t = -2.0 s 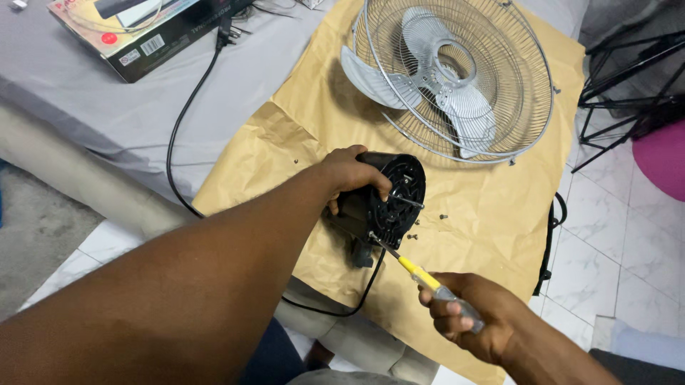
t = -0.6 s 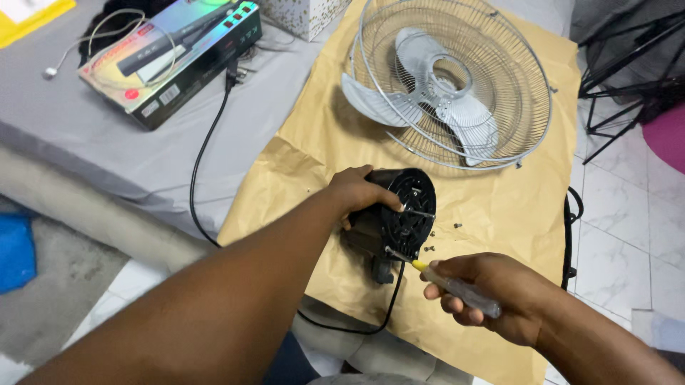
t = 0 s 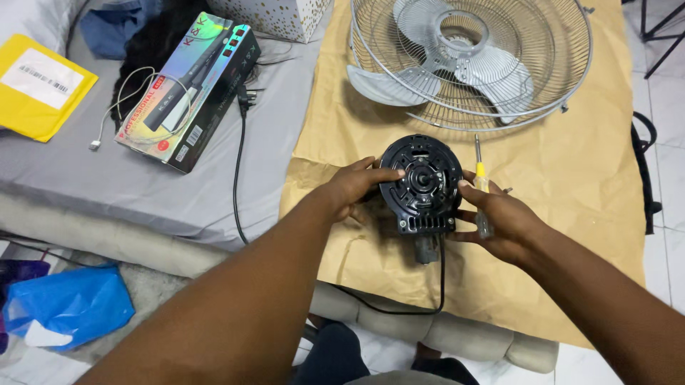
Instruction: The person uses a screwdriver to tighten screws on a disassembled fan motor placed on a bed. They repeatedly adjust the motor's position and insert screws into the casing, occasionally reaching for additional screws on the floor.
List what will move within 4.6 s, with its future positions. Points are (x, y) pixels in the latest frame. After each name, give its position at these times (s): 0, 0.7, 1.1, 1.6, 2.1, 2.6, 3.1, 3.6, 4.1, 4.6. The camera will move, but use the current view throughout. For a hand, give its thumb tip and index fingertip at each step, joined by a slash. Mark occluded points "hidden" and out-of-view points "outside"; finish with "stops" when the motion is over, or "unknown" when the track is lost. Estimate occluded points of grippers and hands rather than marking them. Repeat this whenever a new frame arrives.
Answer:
yellow screwdriver with clear handle: (482, 182) (487, 186) (513, 212) (521, 227) (498, 203) (527, 252) (569, 253) (569, 267) (556, 312) (515, 258)
left hand: (397, 175)/(376, 163) (399, 175)/(397, 173) (311, 205)/(313, 202) (332, 199)/(331, 196) (377, 190)/(377, 187) (430, 163)/(429, 162) (482, 153)/(481, 158) (487, 173)/(485, 176) (484, 230)/(485, 233) (448, 199)/(460, 203)
right hand: (462, 187)/(457, 177) (463, 189)/(456, 181) (493, 222)/(483, 219) (495, 237)/(494, 237) (466, 227)/(468, 229) (518, 275)/(521, 253) (564, 286)/(561, 253) (557, 298)/(559, 269) (550, 337)/(572, 318) (507, 277)/(537, 270)

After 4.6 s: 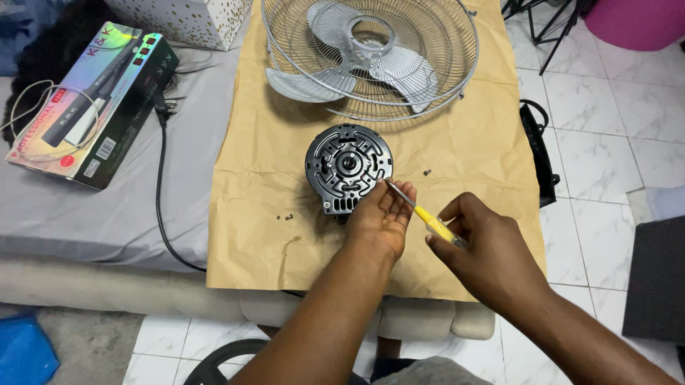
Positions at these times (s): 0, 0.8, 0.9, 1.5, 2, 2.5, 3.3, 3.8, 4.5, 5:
yellow screwdriver with clear handle: (431, 221) (410, 235) (416, 223) (372, 169) (297, 166) (301, 175) (303, 172) (300, 173) (302, 181) (303, 180)
left hand: (381, 183)/(392, 186) (316, 200)/(320, 198) (305, 196)/(307, 195) (347, 160)/(347, 168) (303, 135)/(306, 164) (325, 152)/(310, 173) (329, 150)/(309, 170) (326, 151)/(308, 174) (331, 154)/(315, 173) (332, 153)/(316, 173)
right hand: (426, 238)/(450, 229) (406, 249)/(417, 241) (409, 238)/(417, 232) (359, 192)/(367, 171) (352, 164)/(398, 134) (345, 158)/(382, 136) (351, 156)/(382, 141) (358, 159)/(386, 135) (322, 202)/(362, 163) (327, 200)/(363, 159)

